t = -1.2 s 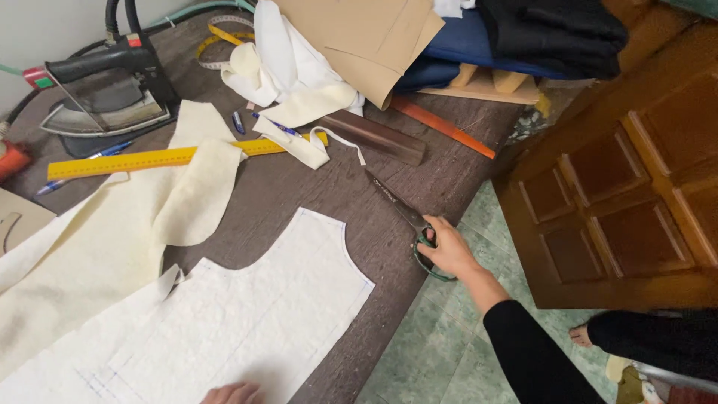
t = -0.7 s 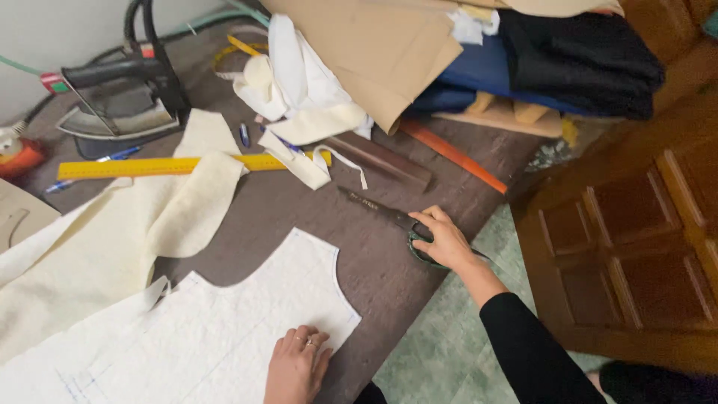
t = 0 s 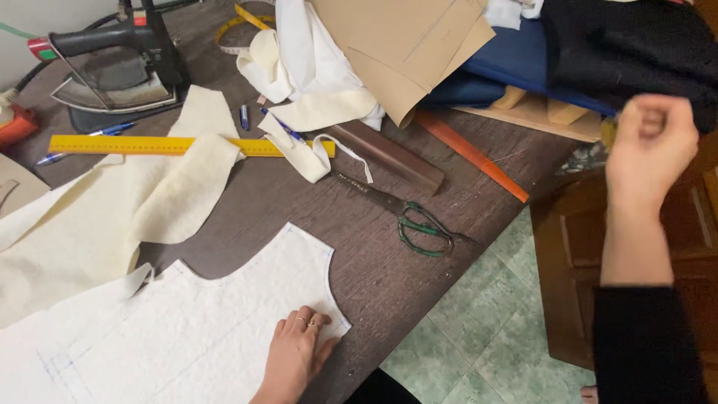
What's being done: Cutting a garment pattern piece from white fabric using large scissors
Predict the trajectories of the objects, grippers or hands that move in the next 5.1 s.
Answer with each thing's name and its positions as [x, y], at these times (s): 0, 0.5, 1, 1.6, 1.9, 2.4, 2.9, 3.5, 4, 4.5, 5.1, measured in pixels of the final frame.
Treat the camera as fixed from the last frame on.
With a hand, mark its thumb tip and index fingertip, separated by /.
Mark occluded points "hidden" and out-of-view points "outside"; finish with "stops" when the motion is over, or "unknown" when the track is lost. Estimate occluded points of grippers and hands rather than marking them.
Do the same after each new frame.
left hand: [335, 340]/[326, 325] [336, 339]/[324, 326] [337, 340]/[326, 327] [333, 332]/[332, 322] [334, 334]/[331, 322] [334, 336]/[331, 320] [335, 336]/[332, 321] [335, 333]/[332, 324] [318, 294]/[318, 273] [313, 296]/[314, 268] [315, 287]/[317, 263]
right hand: [638, 109]/[635, 104] [364, 328]/[361, 327] [359, 331]/[346, 328] [355, 328]/[346, 326] [358, 329]/[352, 328] [356, 330]/[338, 325] [358, 329]/[339, 323] [360, 328]/[341, 323] stops

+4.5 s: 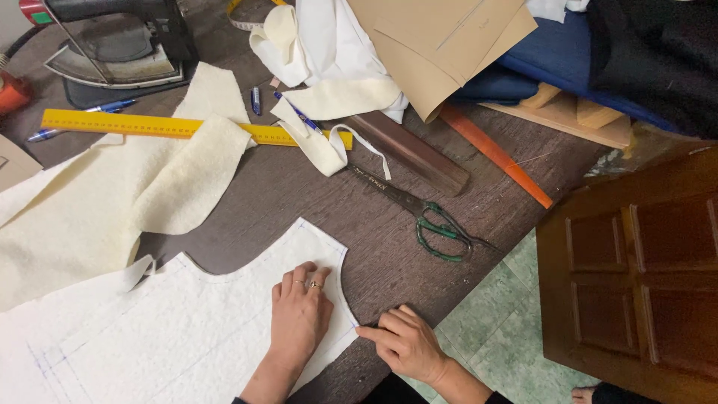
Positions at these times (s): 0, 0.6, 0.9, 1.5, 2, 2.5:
left hand: [324, 299]/[327, 270] [328, 291]/[331, 265] [330, 279]/[336, 254] [343, 284]/[340, 247] [341, 286]/[334, 246] [347, 328]/[335, 284]

